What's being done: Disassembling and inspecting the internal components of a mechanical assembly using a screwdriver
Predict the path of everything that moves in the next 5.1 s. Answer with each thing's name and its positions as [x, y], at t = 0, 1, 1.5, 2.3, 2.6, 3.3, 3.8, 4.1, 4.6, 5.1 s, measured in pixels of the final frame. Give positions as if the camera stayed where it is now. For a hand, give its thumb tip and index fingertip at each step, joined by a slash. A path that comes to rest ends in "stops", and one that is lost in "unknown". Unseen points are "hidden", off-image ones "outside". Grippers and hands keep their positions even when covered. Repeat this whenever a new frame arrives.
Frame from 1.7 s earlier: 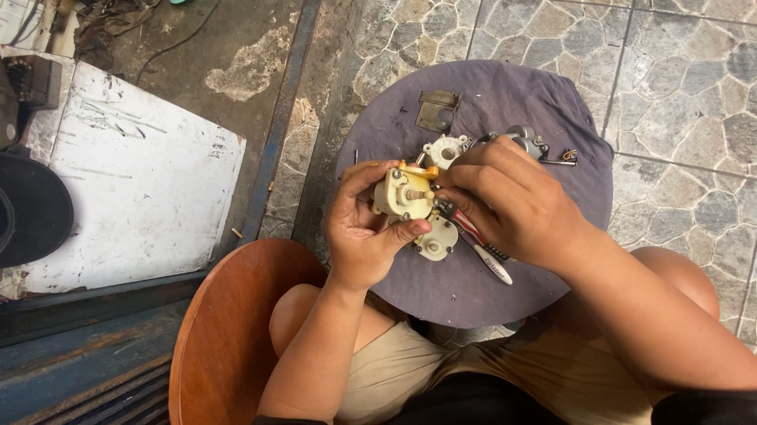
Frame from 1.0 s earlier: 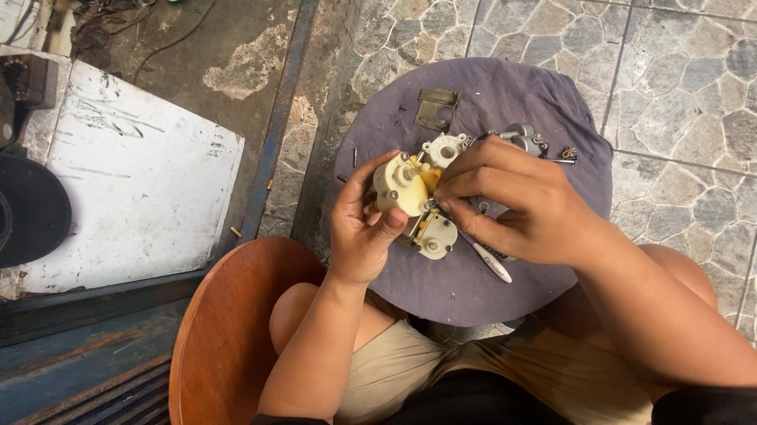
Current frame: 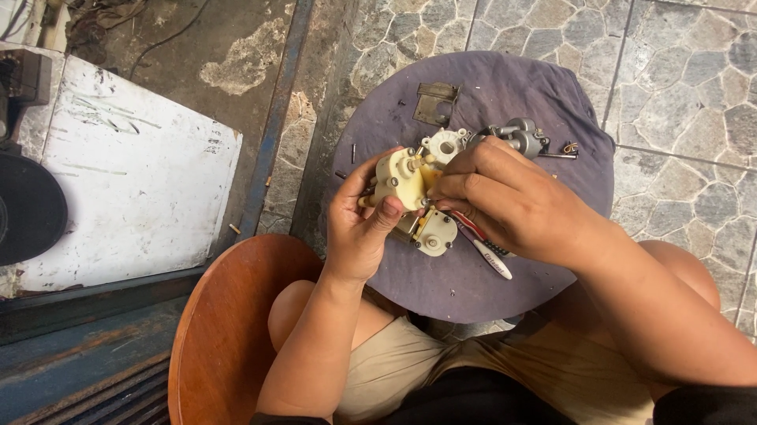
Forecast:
left hand: [396, 204]/[396, 154] [387, 198]/[393, 157] [393, 199]/[397, 155] [393, 202]/[399, 156] [389, 197]/[395, 155] [394, 202]/[402, 158] [393, 204]/[401, 159] [382, 205]/[394, 161] [377, 190]/[396, 151] [397, 218]/[401, 158]
right hand: [443, 206]/[435, 189] [440, 208]/[429, 181] [438, 207]/[426, 185] [433, 206]/[430, 185] [433, 201]/[426, 184] [445, 216]/[431, 198] [443, 207]/[446, 205] [423, 227]/[417, 193] [443, 203]/[434, 193] [471, 189]/[475, 186]

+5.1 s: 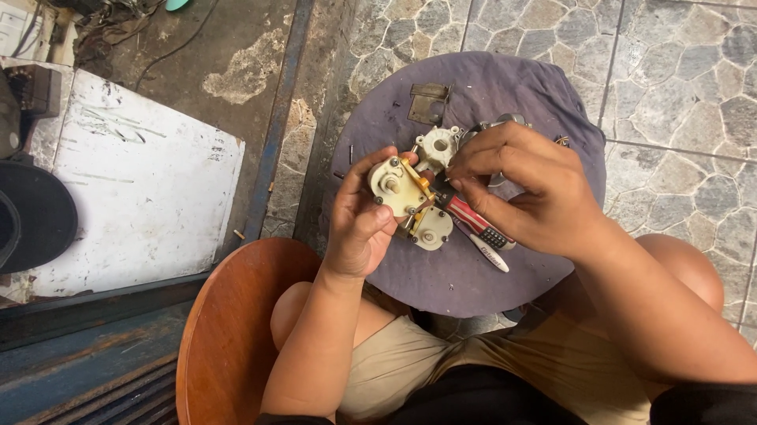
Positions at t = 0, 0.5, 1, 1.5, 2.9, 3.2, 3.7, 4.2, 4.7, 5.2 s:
cream and yellow plastic gearbox: [399, 187] [377, 174] [388, 165] [502, 183] [520, 207] [531, 215] stops
brass-colored motor with white gearbox: [420, 223] [420, 223] [420, 223] [420, 223] [420, 223] [420, 223] [407, 214] [407, 217] [398, 218] [406, 230]
red and black screwdriver: [462, 211] [462, 211] [462, 211] [462, 211] [462, 211] [462, 211] [445, 202] [473, 207] [486, 215] [457, 222]
left hand: [389, 210]/[392, 153] [365, 194]/[376, 146] [375, 190]/[365, 150] [427, 218]/[403, 160] [409, 287]/[406, 276] [402, 262]/[378, 238] [422, 236]/[368, 186] [420, 237]/[371, 186] [391, 233]/[351, 190] [404, 253]/[359, 195]
right hand: [457, 178]/[460, 174] [472, 179]/[468, 173] [493, 190]/[493, 177] [510, 164]/[511, 157] [514, 229]/[509, 216] [507, 238]/[504, 225] [476, 235]/[466, 207] [487, 233]/[484, 206] [485, 246]/[483, 212] [448, 249]/[450, 219]

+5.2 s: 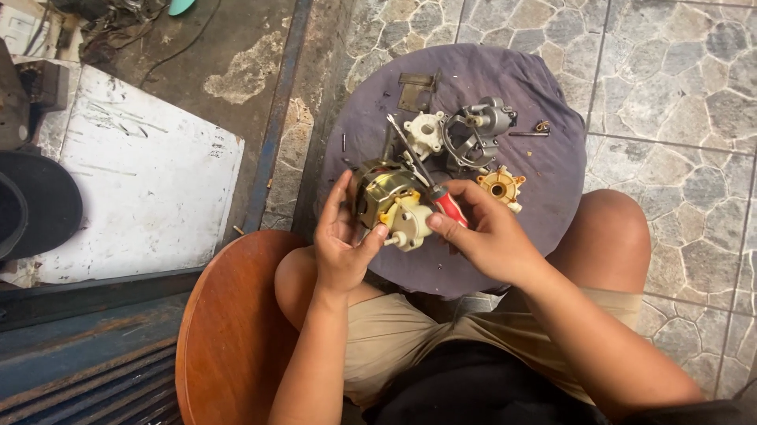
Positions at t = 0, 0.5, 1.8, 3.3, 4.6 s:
left hand: [391, 227]/[348, 174] [391, 230]/[351, 185] [402, 224]/[350, 174] [416, 234]/[406, 208] [437, 239]/[438, 232]
right hand: [432, 223]/[434, 196] [438, 239]/[445, 215] [497, 189]/[499, 182] [436, 234]/[434, 224] [445, 241]/[449, 237]

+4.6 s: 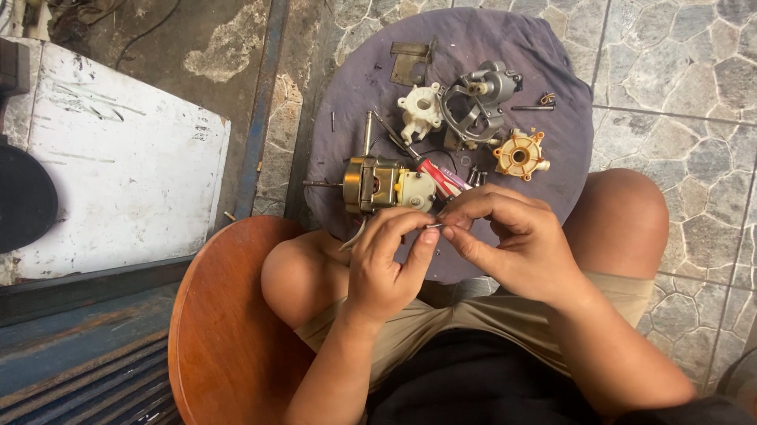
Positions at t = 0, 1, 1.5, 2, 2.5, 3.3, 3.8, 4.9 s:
left hand: [433, 228]/[433, 219] [436, 230]/[436, 220] [436, 233]/[425, 214] [431, 223]/[433, 214] [428, 217]/[438, 240] [424, 225]/[430, 218] stops
right hand: [442, 230]/[446, 226] [446, 231]/[449, 227] [443, 230]/[445, 226] [438, 224]/[443, 220] [440, 230]/[441, 210] [436, 224]/[438, 233] stops

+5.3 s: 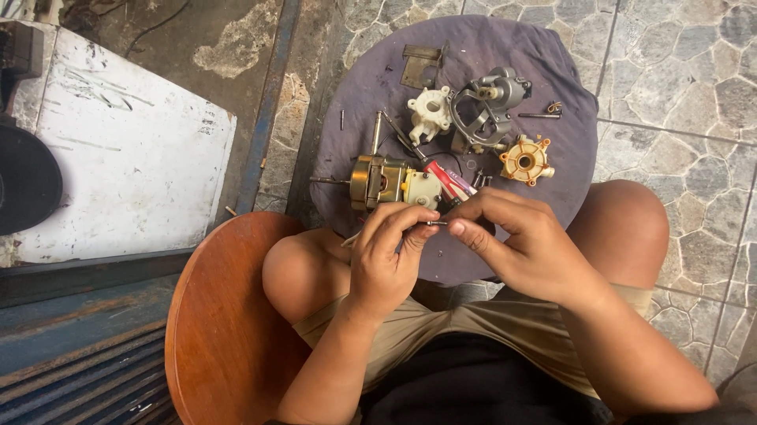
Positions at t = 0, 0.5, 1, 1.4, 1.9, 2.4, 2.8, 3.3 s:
left hand: [433, 220]/[436, 211] [434, 222]/[437, 216] [436, 220]/[437, 210] [431, 218]/[435, 208] [422, 219]/[421, 205] [435, 243]/[425, 236] [404, 212]/[388, 207] [363, 160]/[364, 157]
right hand: [451, 222]/[448, 226] [448, 230]/[448, 228] [454, 225]/[455, 218] [452, 226]/[452, 217] [437, 228]/[447, 215] [441, 234]/[425, 232] [448, 213]/[446, 208] [441, 191]/[439, 189]

